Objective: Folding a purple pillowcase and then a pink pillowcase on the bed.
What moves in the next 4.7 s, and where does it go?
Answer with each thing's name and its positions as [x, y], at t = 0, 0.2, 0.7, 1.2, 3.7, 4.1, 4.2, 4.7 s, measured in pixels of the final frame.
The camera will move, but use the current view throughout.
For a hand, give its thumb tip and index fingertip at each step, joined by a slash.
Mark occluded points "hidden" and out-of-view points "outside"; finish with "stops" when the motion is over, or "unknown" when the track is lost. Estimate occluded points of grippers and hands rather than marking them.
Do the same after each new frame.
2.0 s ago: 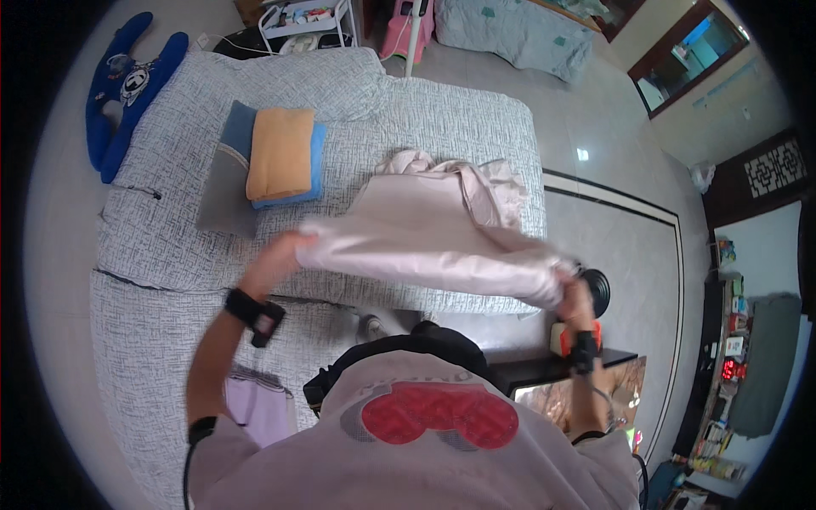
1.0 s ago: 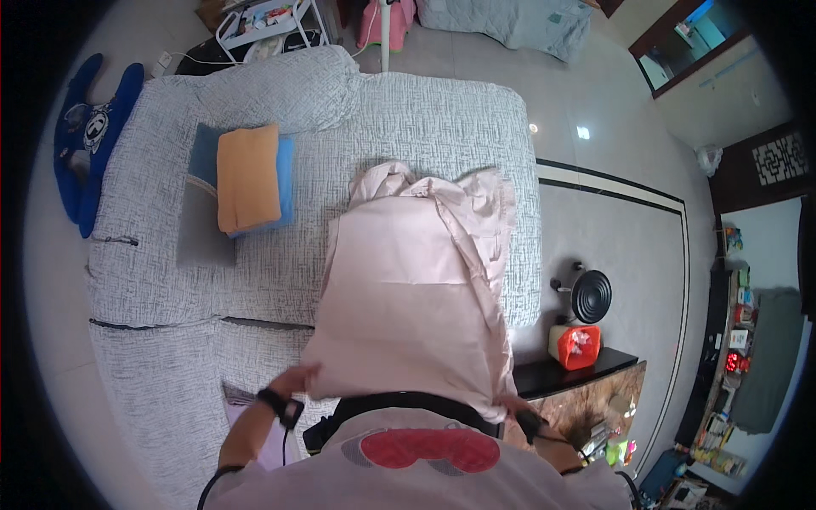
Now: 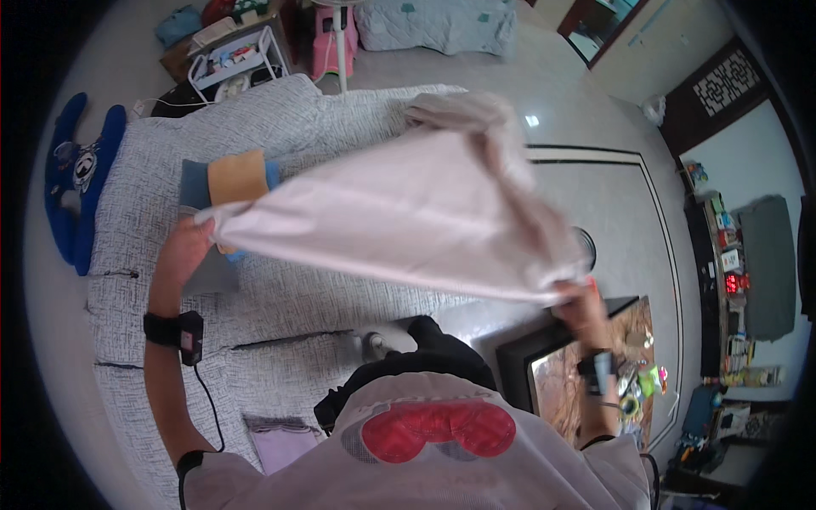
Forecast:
pale pink pillowcase: [427, 204] [373, 230] [389, 224] [395, 217] [347, 226] [358, 223] [353, 221] [374, 206]
left hand: [205, 215]/[216, 211] [237, 259]/[231, 256] [381, 326]/[362, 311] [374, 347]/[382, 335] [139, 354]/[132, 327] [130, 394]/[117, 385] [159, 399]/[148, 385] [376, 221]/[377, 218]
right hand: [563, 286]/[557, 276] [428, 310]/[421, 308] [361, 353]/[350, 335] [424, 270]/[423, 271] [454, 237]/[451, 244] [420, 201]/[443, 195] [406, 207]/[430, 195] [421, 179]/[424, 171]

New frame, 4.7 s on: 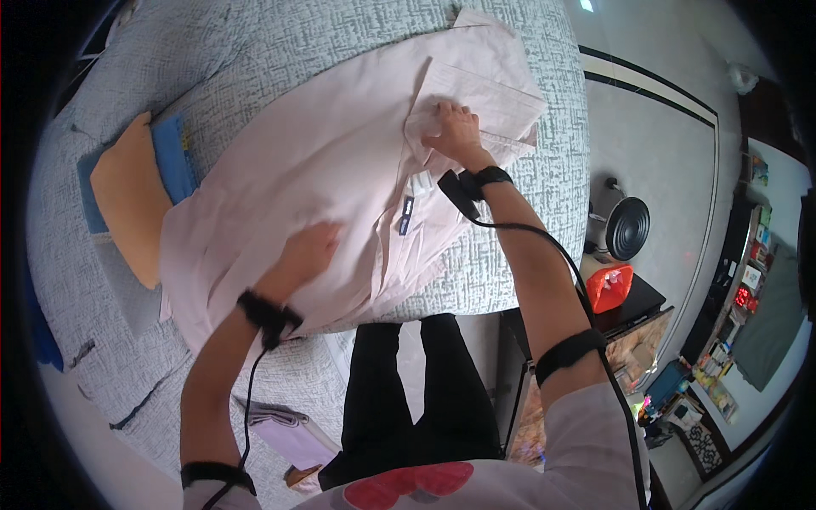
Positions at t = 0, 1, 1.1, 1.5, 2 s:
pale pink pillowcase: [338, 185] [411, 110] [413, 109] [403, 114] [366, 274]
left hand: [338, 238]/[341, 224] [467, 155]/[474, 153] [474, 168]/[478, 162] [481, 233]/[488, 224] [431, 475]/[457, 469]
right hand: [434, 127]/[442, 109] [498, 154]/[499, 142] [497, 156]/[500, 143] [517, 215]/[519, 153] [514, 254]/[498, 236]

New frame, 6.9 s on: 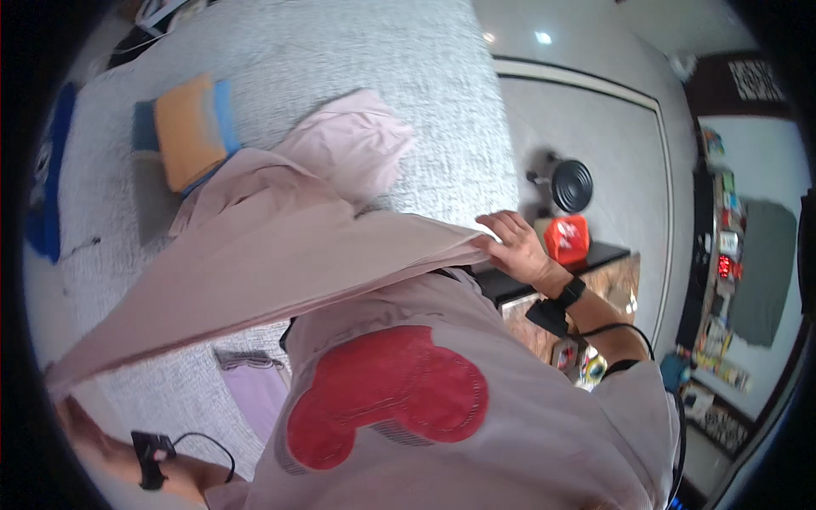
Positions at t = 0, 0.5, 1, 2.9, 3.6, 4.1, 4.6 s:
pale pink pillowcase: [287, 236] [194, 132] [207, 97] [391, 288] [380, 256] [373, 266] [361, 285]

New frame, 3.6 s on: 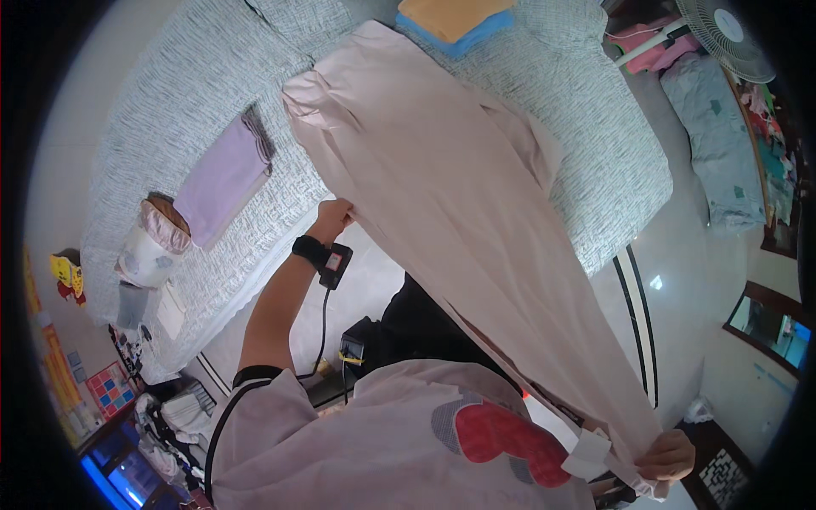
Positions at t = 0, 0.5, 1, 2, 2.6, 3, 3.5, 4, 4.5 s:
pale pink pillowcase: [472, 217] [466, 214] [460, 207] [495, 206] [476, 210] [500, 211] [564, 237] [468, 258] [441, 238]
left hand: [353, 209]/[356, 206] [387, 222]/[412, 205] [358, 151]/[369, 137] [363, 128]/[384, 114] [384, 147]/[408, 129] [377, 101]/[390, 97] [346, 71]/[352, 45] [371, 293]/[379, 290] [349, 264]/[354, 260]
right hand: [643, 483]/[639, 473] [654, 496]/[651, 482] [713, 470]/[725, 449] unknown

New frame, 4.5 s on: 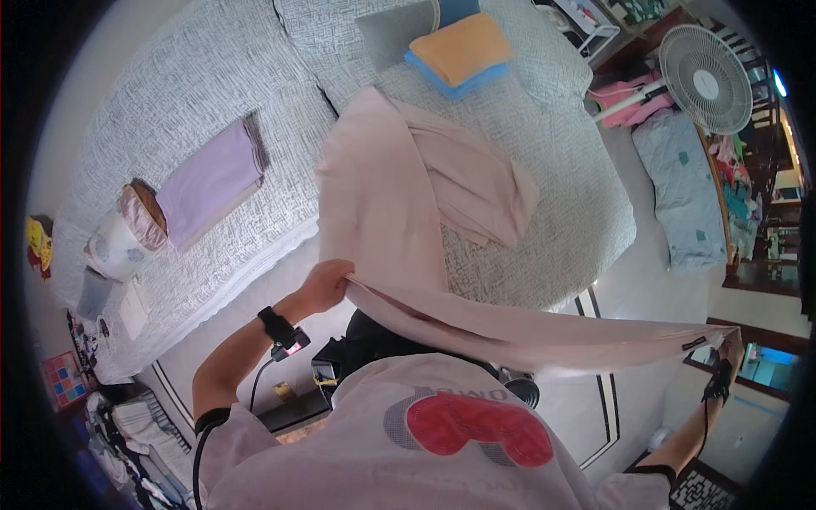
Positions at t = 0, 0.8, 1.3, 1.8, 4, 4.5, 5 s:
pale pink pillowcase: [427, 261] [476, 209] [555, 243] [466, 260] hidden [657, 251] [473, 259]
left hand: [343, 276]/[349, 272] [332, 118]/[337, 104] [404, 31]/[407, 24] [357, 209]/[369, 206] unknown
right hand: [733, 334]/[731, 330] [742, 369]/[740, 363] [718, 411]/[717, 405] [606, 411]/[608, 409] unknown

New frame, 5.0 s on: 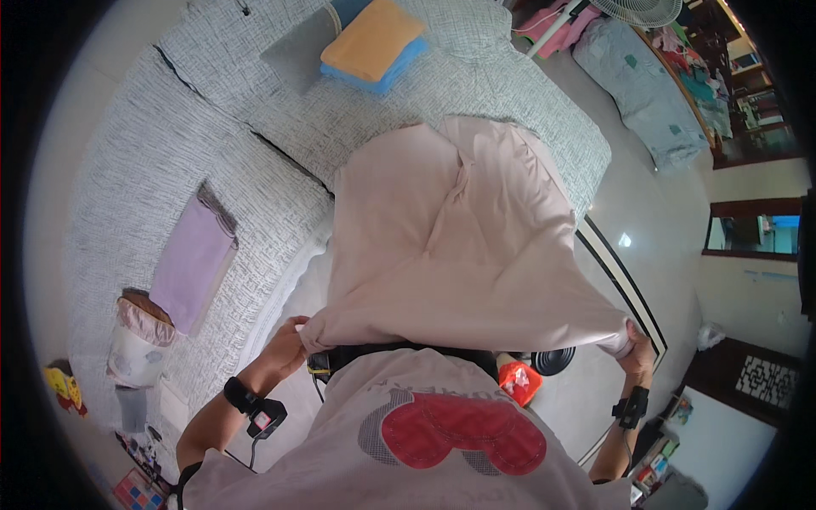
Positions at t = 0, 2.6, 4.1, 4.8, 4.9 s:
pale pink pillowcase: [453, 249] [455, 203] [696, 64] [444, 231] [433, 226]
left hand: [311, 329]/[318, 320] [290, 180]/[297, 181] unknown
right hand: [632, 317]/[617, 312] [459, 360]/[460, 355] unknown

